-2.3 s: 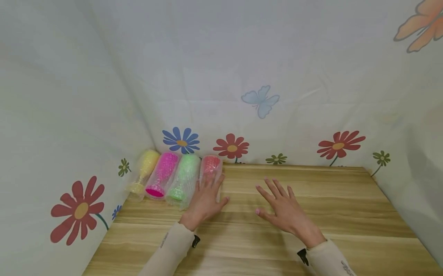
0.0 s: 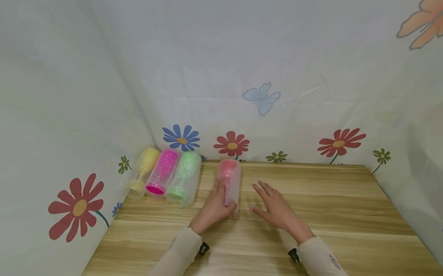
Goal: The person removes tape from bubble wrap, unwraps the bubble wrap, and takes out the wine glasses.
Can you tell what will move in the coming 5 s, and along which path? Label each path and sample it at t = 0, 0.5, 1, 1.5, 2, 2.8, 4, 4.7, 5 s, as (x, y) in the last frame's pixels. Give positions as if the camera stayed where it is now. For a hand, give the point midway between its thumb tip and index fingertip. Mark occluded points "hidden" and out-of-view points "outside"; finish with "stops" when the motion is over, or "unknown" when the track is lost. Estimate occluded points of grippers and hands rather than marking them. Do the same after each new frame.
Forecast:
red plastic wine glass: (228, 182) (238, 185) (245, 189) (247, 190) (248, 191) (249, 194) stops
clear bubble wrap sheet: (228, 186) (240, 189) (246, 194) (247, 195) (248, 196) stops
left hand: (224, 189) (234, 193) (242, 197) (245, 199) (241, 193) (247, 194) stops
right hand: (247, 194) (245, 191) (247, 191) (248, 192) (249, 189) (250, 186) stops

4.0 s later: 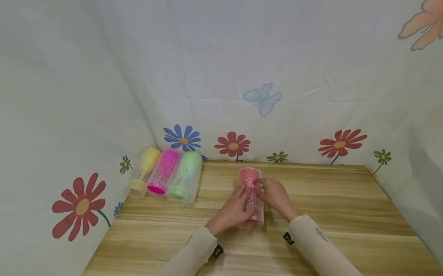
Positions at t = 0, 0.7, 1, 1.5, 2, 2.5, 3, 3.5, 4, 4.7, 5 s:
red plastic wine glass: (251, 194) (251, 194) (251, 194) (251, 194) (251, 194) (251, 194) (250, 195) (252, 198) (251, 200) stops
clear bubble wrap sheet: (251, 199) (251, 199) (251, 199) (251, 199) (252, 198) (252, 198) (253, 200) (255, 203) (257, 204) (255, 208) (254, 208)
right hand: (251, 184) (251, 184) (251, 184) (251, 183) (251, 181) (253, 181) (258, 182) (257, 181) (258, 176) stops

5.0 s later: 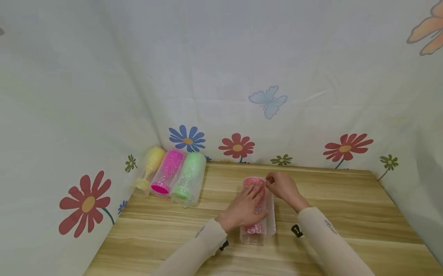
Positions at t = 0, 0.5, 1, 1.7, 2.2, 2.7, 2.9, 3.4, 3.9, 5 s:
right hand: (261, 179) (267, 182) (270, 185) (262, 180) (266, 181) (268, 182) (269, 182) (269, 182) (259, 181) (266, 182)

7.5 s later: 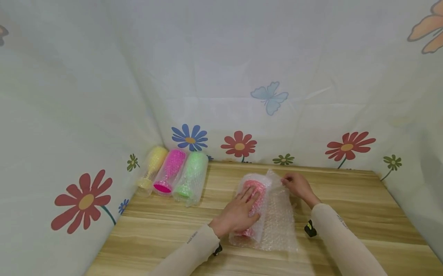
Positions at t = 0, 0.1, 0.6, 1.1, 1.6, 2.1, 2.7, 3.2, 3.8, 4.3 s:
red plastic wine glass: (251, 207) (251, 207) (252, 207) (254, 206) (255, 206) (255, 206) (255, 207) (255, 207) (261, 208) (264, 208)
clear bubble wrap sheet: (265, 212) (265, 212) (266, 212) (266, 211) (267, 210) (268, 210) (267, 210) (268, 211) (279, 212) (283, 212)
right hand: (276, 179) (278, 179) (278, 174) (272, 177) (281, 173) (276, 179) (267, 207) (269, 212) (282, 214) (280, 209)

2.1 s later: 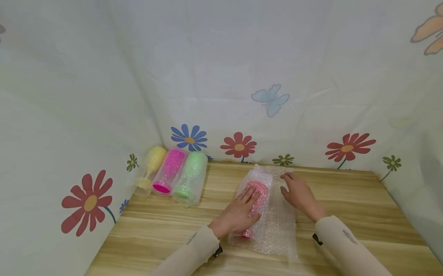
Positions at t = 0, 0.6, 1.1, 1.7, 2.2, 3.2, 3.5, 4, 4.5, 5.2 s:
red plastic wine glass: (254, 208) (254, 208) (253, 208) (259, 210) (263, 210) (271, 210) (278, 212) (286, 215) stops
clear bubble wrap sheet: (267, 212) (266, 211) (267, 212) (277, 214) (282, 214) (286, 214) (286, 213) (279, 213) (277, 214) (274, 215)
right hand: (275, 180) (266, 208) (268, 213) (281, 215) (279, 211) (286, 214) stops

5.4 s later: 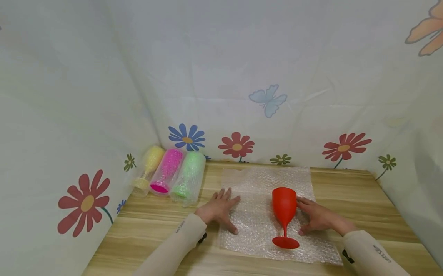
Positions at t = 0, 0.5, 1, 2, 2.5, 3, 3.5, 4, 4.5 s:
red plastic wine glass: (284, 215) (284, 215) (284, 215) (285, 214) (286, 215) (286, 211) (283, 206) (278, 200) (264, 188)
left hand: (234, 211) (238, 204) (262, 203) (278, 225) (281, 229) (279, 226) (276, 223) (272, 215) (259, 201)

